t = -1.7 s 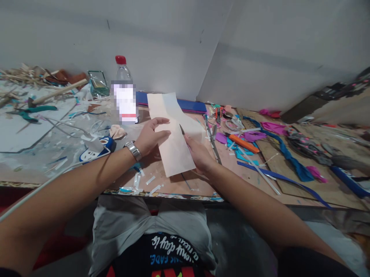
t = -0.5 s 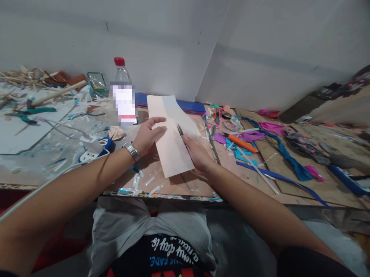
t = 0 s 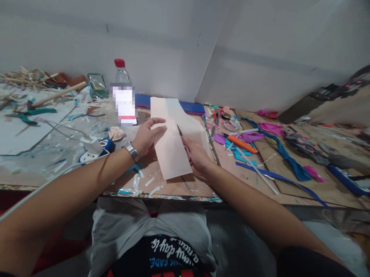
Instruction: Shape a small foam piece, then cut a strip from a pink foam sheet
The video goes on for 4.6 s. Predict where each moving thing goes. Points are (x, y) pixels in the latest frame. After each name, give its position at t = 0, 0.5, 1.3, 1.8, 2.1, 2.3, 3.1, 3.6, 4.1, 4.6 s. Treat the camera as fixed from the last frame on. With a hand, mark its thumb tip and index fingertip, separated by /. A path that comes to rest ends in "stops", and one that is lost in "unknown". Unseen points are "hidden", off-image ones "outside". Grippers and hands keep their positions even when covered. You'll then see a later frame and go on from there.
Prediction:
left hand: (167, 128)/(164, 122) (168, 130)/(166, 124) (170, 132)/(168, 127) (168, 129)/(167, 124) (170, 131)/(168, 124) (169, 131)/(167, 125) (168, 132)/(168, 126) (168, 134)/(170, 128) (168, 134)/(170, 129) (167, 133)/(164, 122)

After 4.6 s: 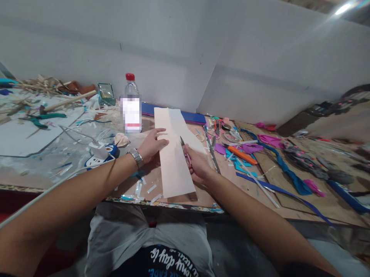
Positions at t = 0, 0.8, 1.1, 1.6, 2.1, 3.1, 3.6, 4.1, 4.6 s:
left hand: (170, 141)/(167, 131) (172, 147)/(172, 137) (172, 147)/(172, 136) (171, 146)/(172, 136) (172, 146)/(172, 136) (171, 144)/(171, 134) (172, 146)/(173, 135) stops

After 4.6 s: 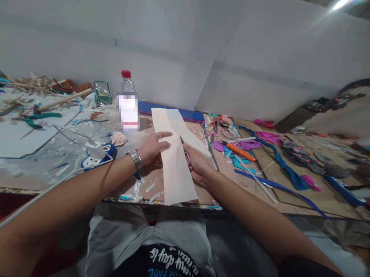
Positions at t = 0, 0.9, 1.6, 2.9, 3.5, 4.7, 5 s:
pale pink foam sheet: (175, 149) (174, 150) (172, 151) (177, 150) (174, 163) (174, 178) (172, 180)
small pink-handled snips: (184, 149) (184, 149) (184, 148) (189, 148) (189, 166) (190, 181) (187, 183)
left hand: (171, 146)/(172, 135) (171, 147)/(173, 135) (170, 142)/(168, 134) (176, 138)/(175, 130) (174, 153)/(170, 141) (173, 175)/(172, 155) (170, 177)/(170, 160)
right hand: (182, 142)/(182, 153) (182, 142)/(181, 150) (184, 142)/(182, 152) (187, 137)/(186, 154) (189, 157)/(184, 171) (193, 172)/(188, 186) (189, 174)/(185, 186)

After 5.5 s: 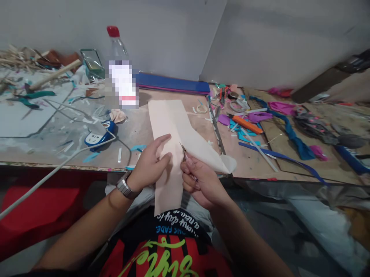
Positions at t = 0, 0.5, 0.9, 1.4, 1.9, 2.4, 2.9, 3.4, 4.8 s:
left hand: (170, 153)/(171, 135) (168, 154)/(169, 134) (169, 154)/(168, 134) (168, 154)/(167, 134) (170, 154)/(169, 137) (170, 153)/(172, 139) (169, 152)/(171, 138) (169, 151)/(173, 145) (167, 150)/(171, 138)
right hand: (186, 158)/(187, 164) (185, 163)/(183, 160) (193, 156)/(188, 166) (190, 155)/(192, 169) (191, 150)/(191, 163) (182, 156)/(189, 159) (189, 149)/(186, 164) (195, 154)/(179, 159) (185, 151)/(177, 156)

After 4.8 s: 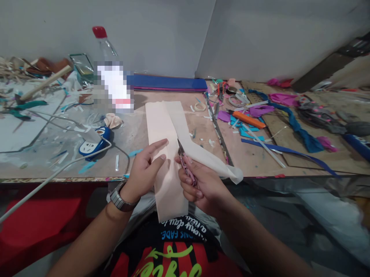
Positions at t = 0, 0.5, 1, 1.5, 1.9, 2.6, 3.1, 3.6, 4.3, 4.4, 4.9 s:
left hand: (166, 154)/(168, 141) (170, 159)/(166, 139) (172, 159)/(167, 140) (172, 159)/(166, 139) (172, 159)/(166, 139) (172, 158)/(167, 139) (171, 158)/(166, 139) (165, 153)/(165, 140) stops

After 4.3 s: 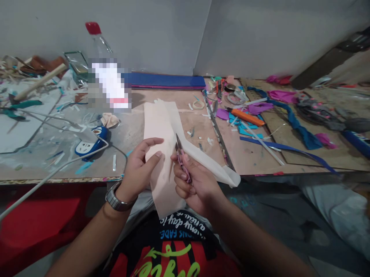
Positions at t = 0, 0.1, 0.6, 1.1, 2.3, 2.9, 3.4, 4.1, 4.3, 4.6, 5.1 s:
pale pink foam sheet: (168, 153) (168, 153) (167, 153) (168, 154) (167, 162) (166, 161) (167, 161) (167, 161) (166, 159) (166, 161) (168, 162)
left hand: (161, 152)/(161, 142) (161, 152)/(161, 142) (161, 152)/(163, 142) (161, 152)/(163, 142) (159, 156)/(157, 136) (162, 152)/(159, 134) (163, 154)/(159, 135) (162, 153)/(159, 136) (159, 152)/(158, 138) (162, 152)/(156, 133) (166, 157)/(161, 133)

